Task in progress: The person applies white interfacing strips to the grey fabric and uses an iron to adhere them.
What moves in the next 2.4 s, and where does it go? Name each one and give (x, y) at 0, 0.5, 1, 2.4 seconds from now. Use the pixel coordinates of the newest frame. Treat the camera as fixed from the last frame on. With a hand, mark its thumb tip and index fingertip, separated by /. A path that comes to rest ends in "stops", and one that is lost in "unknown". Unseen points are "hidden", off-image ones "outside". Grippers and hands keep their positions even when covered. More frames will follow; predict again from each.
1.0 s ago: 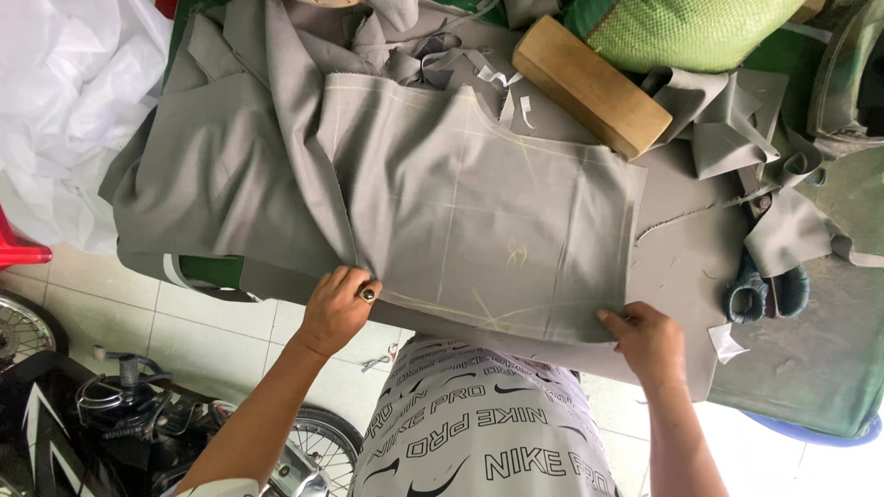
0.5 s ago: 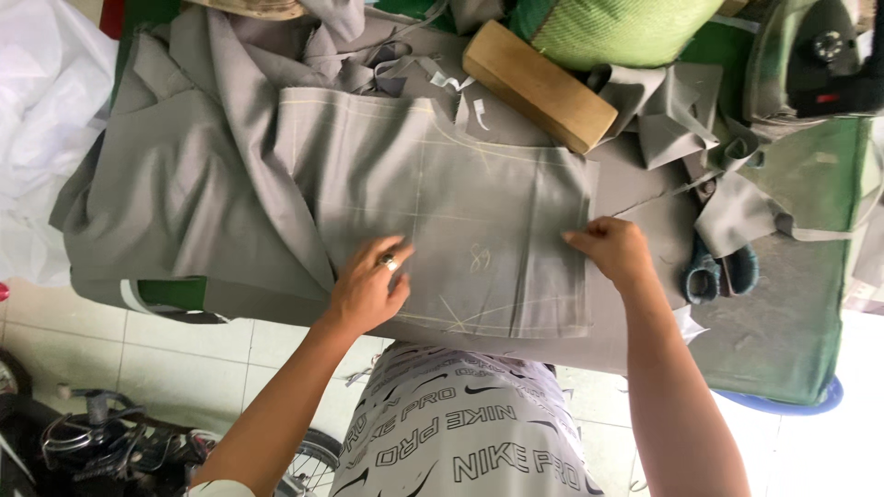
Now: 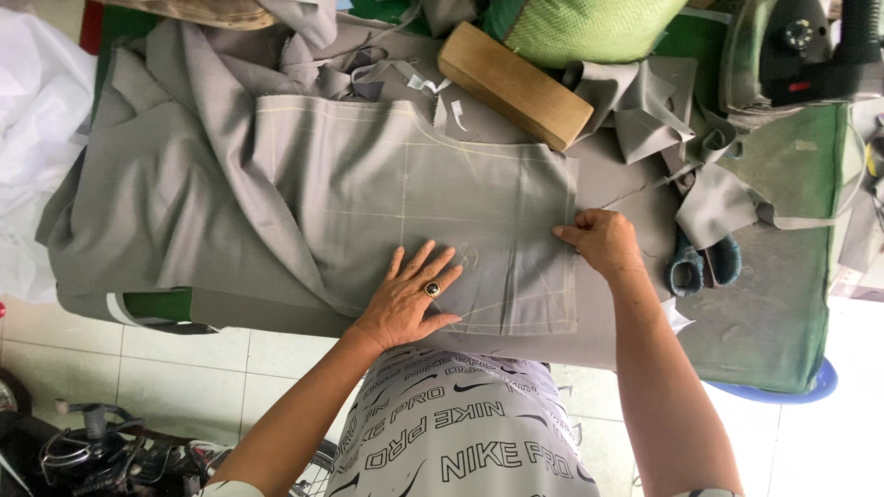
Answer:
left hand: (459, 325)/(461, 273) (436, 293)/(437, 263) (421, 288)/(412, 245) (455, 315)/(461, 267)
right hand: (561, 240)/(575, 240) (530, 266)/(537, 246) (482, 283)/(518, 230) (683, 303)/(696, 293)

